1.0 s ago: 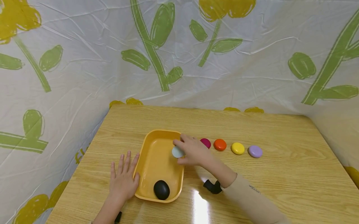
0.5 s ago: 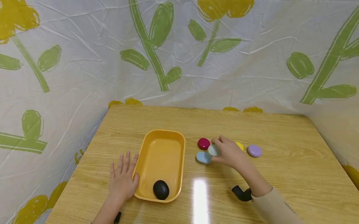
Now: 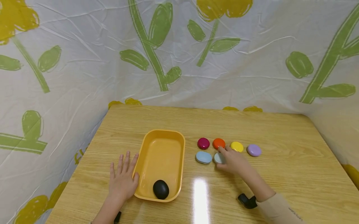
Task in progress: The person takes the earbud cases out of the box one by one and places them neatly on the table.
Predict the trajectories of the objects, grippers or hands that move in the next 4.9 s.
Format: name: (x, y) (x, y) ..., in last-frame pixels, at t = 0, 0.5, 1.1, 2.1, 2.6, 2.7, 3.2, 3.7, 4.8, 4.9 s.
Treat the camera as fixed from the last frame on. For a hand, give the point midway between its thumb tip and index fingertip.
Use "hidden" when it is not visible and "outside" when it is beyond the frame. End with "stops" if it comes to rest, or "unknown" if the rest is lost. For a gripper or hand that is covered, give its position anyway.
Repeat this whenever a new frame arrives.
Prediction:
black earbud case: (161, 189) (161, 189) (161, 189) (161, 189) (161, 190) (161, 190) (163, 178) (192, 152) (238, 158) (239, 159)
right hand: (223, 158) (223, 158) (206, 148) (165, 190) (164, 194) (164, 195) (167, 182) (194, 155) (241, 158) (241, 159)

